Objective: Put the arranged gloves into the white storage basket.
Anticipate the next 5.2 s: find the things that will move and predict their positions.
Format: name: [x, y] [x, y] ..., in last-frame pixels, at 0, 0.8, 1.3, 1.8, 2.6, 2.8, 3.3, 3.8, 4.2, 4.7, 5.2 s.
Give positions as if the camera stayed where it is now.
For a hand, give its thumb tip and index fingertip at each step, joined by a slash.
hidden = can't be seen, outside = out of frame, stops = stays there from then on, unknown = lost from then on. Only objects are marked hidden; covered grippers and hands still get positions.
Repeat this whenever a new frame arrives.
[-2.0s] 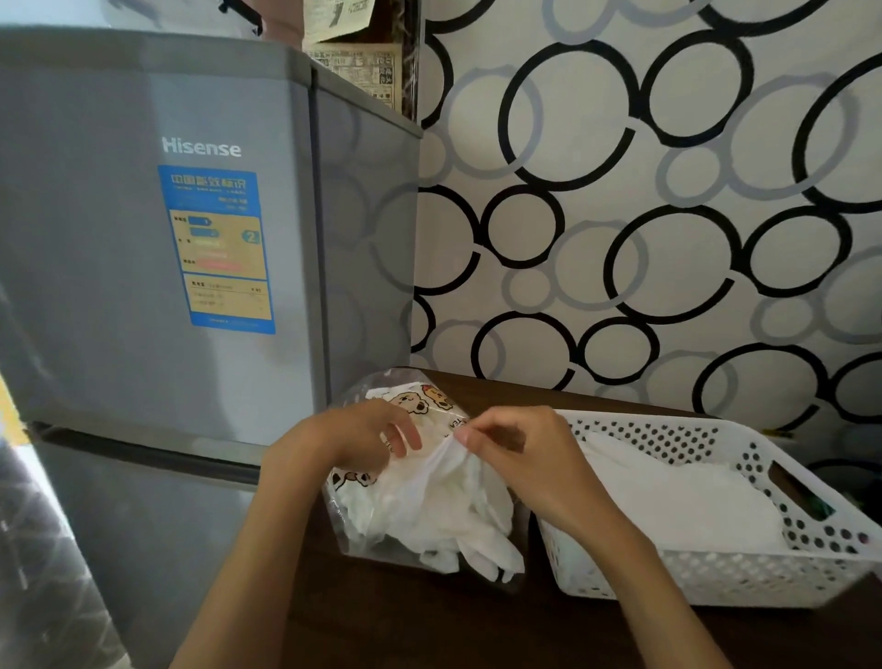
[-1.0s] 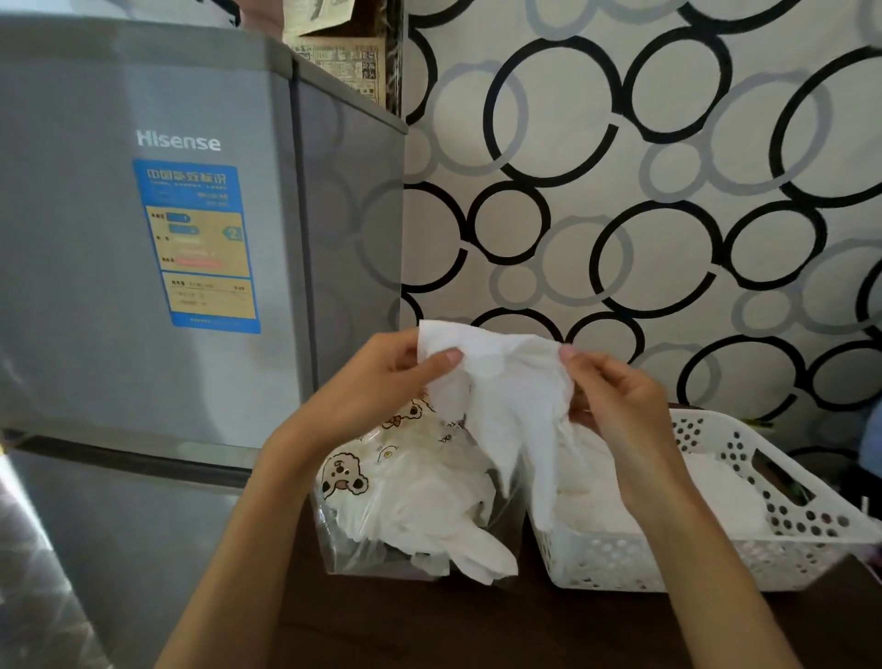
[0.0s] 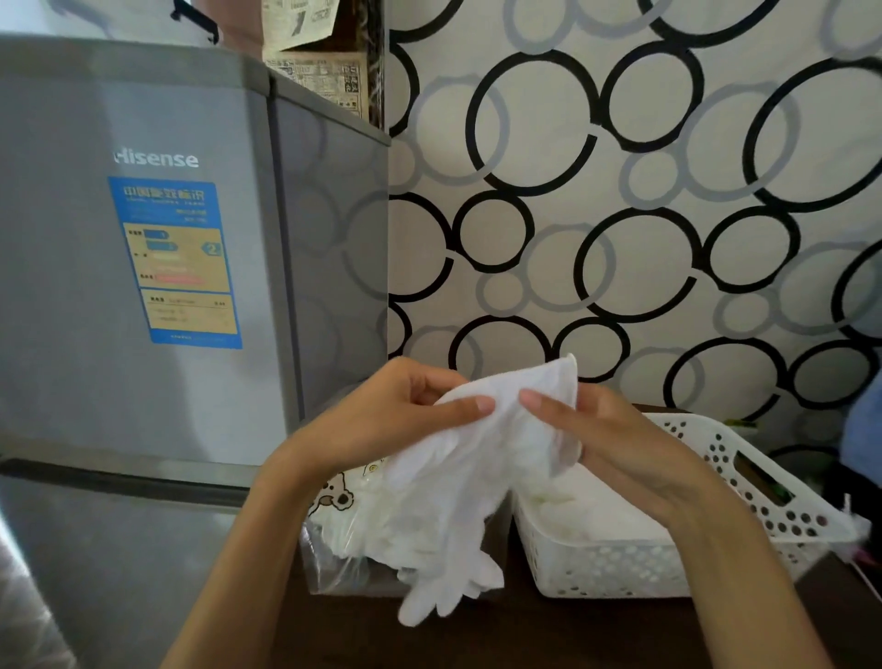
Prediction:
white fabric glove: [475, 462] [684, 365] [639, 370] [624, 485] [632, 493] [643, 489] [613, 493] [652, 489] stops
white fabric glove: hidden hidden hidden hidden hidden hidden hidden [428, 510] [417, 510] [445, 473] [440, 451]
left hand: [491, 400]/[498, 417] [567, 310]/[591, 332] [535, 273]/[521, 294] [597, 409]/[578, 412] [570, 506]/[581, 465] [592, 490]/[591, 455] [576, 482]/[576, 483] [424, 455]/[420, 447] [410, 454]/[407, 446] [408, 448]/[439, 454] [434, 420]/[440, 414]
right hand: [513, 409]/[495, 394] [767, 244]/[745, 255] [706, 296]/[679, 306] [693, 430]/[687, 434] [671, 516]/[658, 480] [679, 470]/[669, 456] [595, 483]/[577, 443] [457, 489]/[451, 462] [436, 482]/[429, 478] [468, 414]/[463, 421] [480, 403]/[468, 398]

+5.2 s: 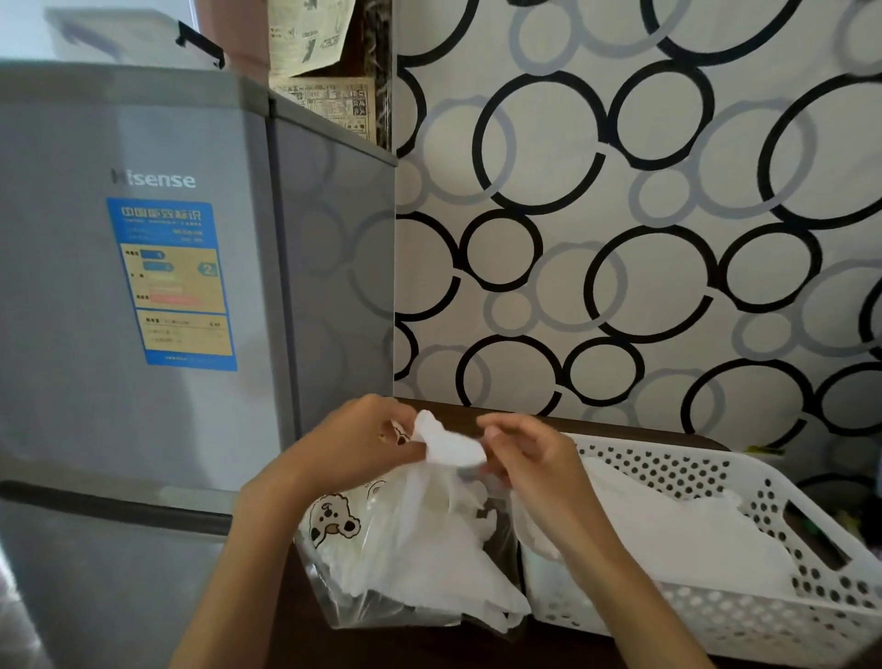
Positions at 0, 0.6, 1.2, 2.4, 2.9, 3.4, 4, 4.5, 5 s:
white fabric glove: [438, 483] [437, 402] [451, 386] [603, 423] [536, 370] [615, 500] [665, 528] [647, 528] [663, 530]
left hand: [434, 448]/[440, 441] [402, 339]/[417, 368] [449, 355]/[461, 377] [520, 387]/[533, 421] [430, 293]/[448, 312] [587, 411]/[568, 425] [642, 505]/[589, 480] [535, 495]/[566, 503] [572, 511]/[584, 495]
right hand: [482, 431]/[469, 425] [458, 456]/[455, 471] [479, 444]/[490, 416] [666, 345]/[655, 354] [614, 294]/[597, 308] [711, 470]/[710, 491] [721, 468]/[727, 447] [720, 574]/[674, 493] [745, 555]/[682, 494]

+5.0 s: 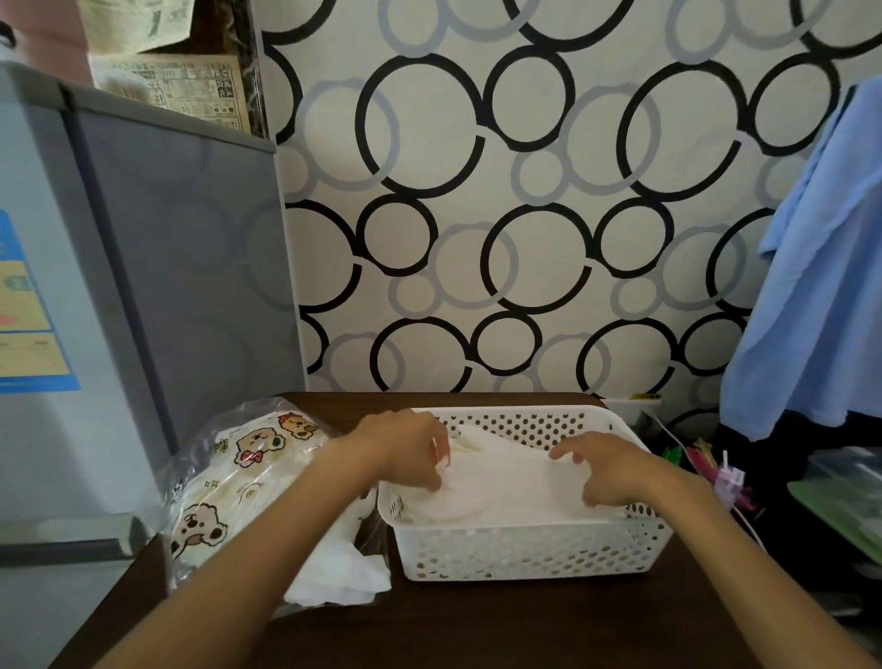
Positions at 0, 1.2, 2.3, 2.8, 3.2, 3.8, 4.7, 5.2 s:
white fabric glove: hidden [302, 541] [272, 519] [335, 460] [328, 450] [286, 492] [405, 430] [467, 369]
left hand: [441, 479]/[453, 463] [346, 435]/[367, 420] [279, 484]/[292, 479] [295, 502]/[329, 409] [316, 391]/[324, 411] [342, 383]/[332, 431] [364, 380]/[376, 390] [382, 337]/[390, 339]
right hand: [585, 492]/[542, 448] [497, 470]/[471, 440] [312, 436]/[306, 436] [374, 389]/[359, 387] [399, 365]/[402, 369] [343, 423]/[359, 444] [486, 407]/[471, 408] [540, 329]/[533, 322]

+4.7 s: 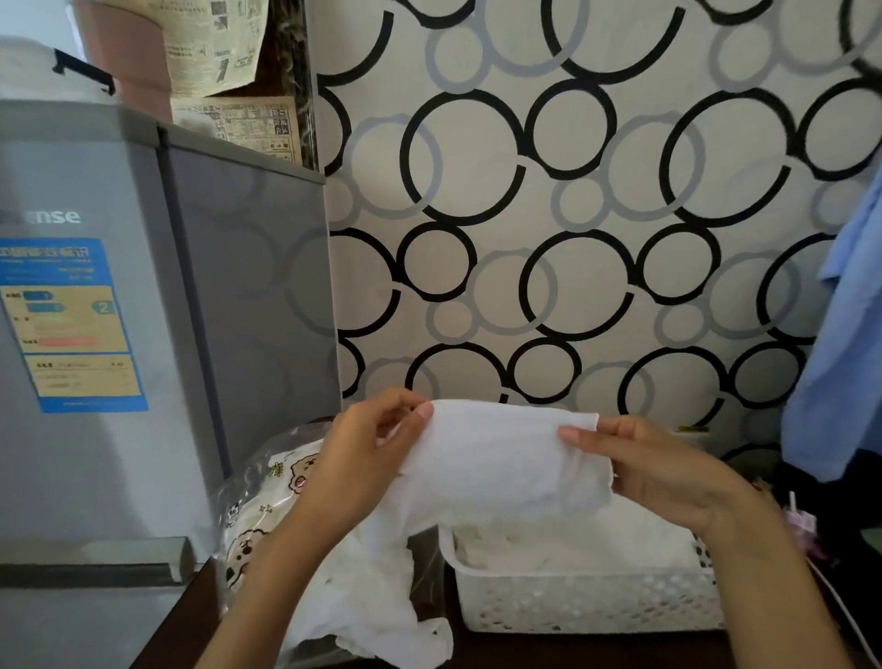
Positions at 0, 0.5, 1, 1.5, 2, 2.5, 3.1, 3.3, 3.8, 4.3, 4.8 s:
white fabric glove: [489, 462] [560, 398] [548, 450] [595, 511] [587, 517] [551, 538] stops
white fabric glove: hidden hidden hidden hidden hidden hidden [333, 571] [333, 582] [361, 546] [362, 546] [444, 496]
left hand: [429, 408]/[441, 418] [445, 363]/[451, 365] [460, 380]/[461, 381] [534, 435]/[520, 420] [547, 560]/[526, 470] [521, 509]/[512, 460] [329, 512]/[349, 515] [321, 522]/[349, 522] [377, 508]/[379, 504] [345, 533]/[360, 521] [353, 529]/[368, 514]
right hand: [560, 439]/[538, 440] [617, 358]/[609, 351] [606, 410]/[602, 381] [645, 454]/[634, 442] [592, 557]/[591, 482] [600, 528]/[588, 475] [367, 595]/[362, 575] [366, 592]/[375, 576] [385, 467]/[397, 487] [399, 492]/[389, 495] [466, 397]/[450, 413]

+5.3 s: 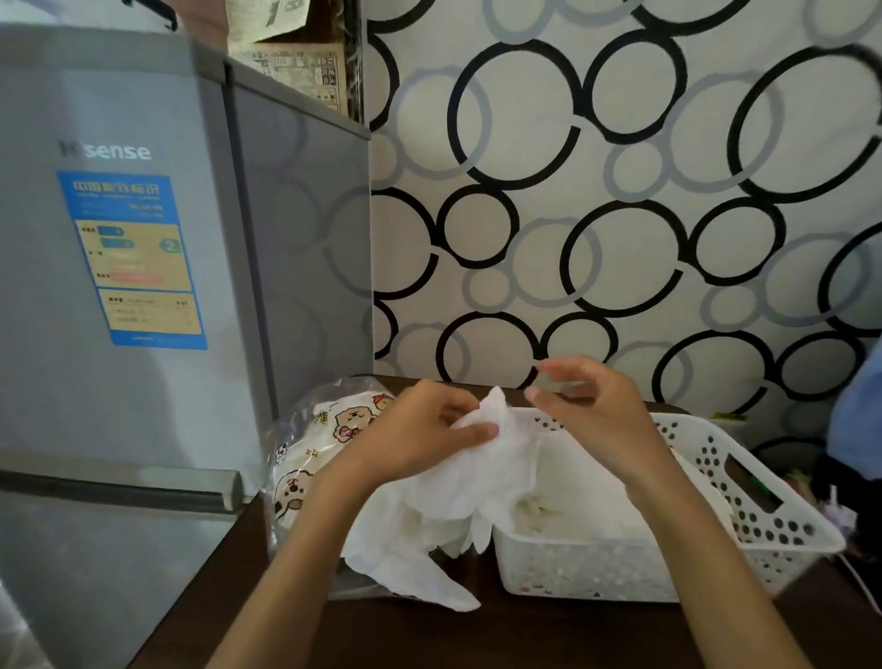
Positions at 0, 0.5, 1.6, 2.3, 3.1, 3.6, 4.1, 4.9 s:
white fabric glove: [475, 469] [522, 457] [600, 469] [599, 414] [593, 483] [606, 486] [611, 491] [589, 499]
left hand: [496, 427]/[494, 428] [500, 406]/[485, 369] [567, 424]/[589, 429] [485, 329]/[507, 350] [563, 407]/[540, 410] [589, 397]/[564, 374] [555, 518]/[561, 523] [455, 467]/[453, 431]
right hand: [527, 379]/[528, 366] [544, 387]/[547, 389] [617, 337]/[589, 348] [661, 322]/[655, 372] [667, 423]/[675, 433] [676, 420]/[707, 416] [648, 530]/[631, 454] [544, 479]/[525, 445]

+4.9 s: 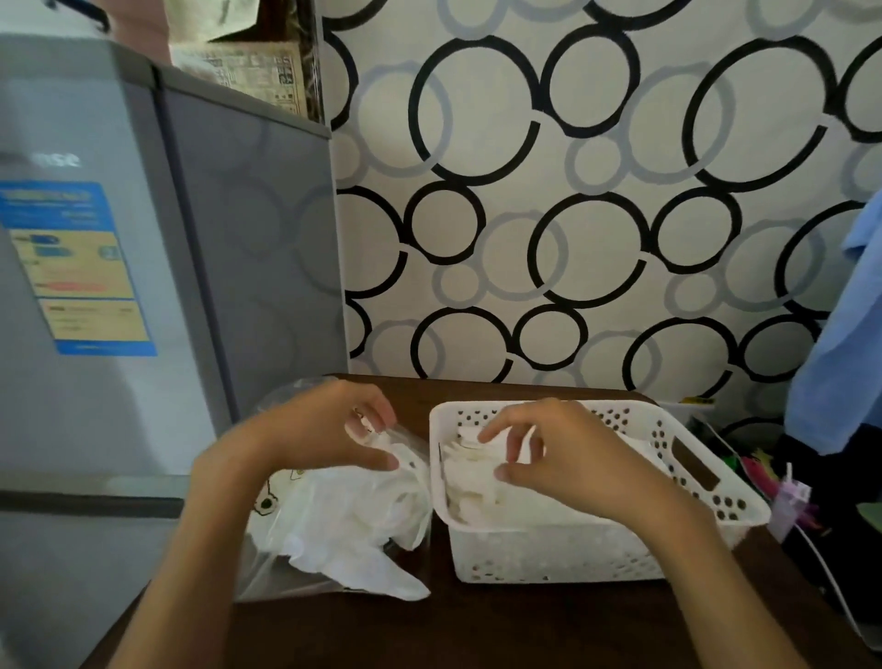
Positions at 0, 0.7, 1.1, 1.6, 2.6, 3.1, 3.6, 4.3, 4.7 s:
white fabric glove: [365, 503] [329, 516] [382, 455] [398, 408] [482, 447] [498, 369] [484, 397] [561, 473] [569, 477]
left hand: [401, 462]/[402, 427] [341, 454]/[354, 456] [328, 471]/[344, 447] [358, 374]/[359, 392] [445, 399]/[451, 403] [432, 308]/[453, 330] [462, 303]/[452, 316] [549, 400]/[534, 390] [536, 453]/[542, 425]
right hand: [485, 470]/[468, 437] [333, 496]/[324, 459] [401, 420]/[404, 417] [435, 403]/[446, 376] [524, 396]/[508, 393] [561, 276]/[548, 282] [570, 343]/[558, 358] [636, 412]/[645, 393] [618, 418]/[640, 391]

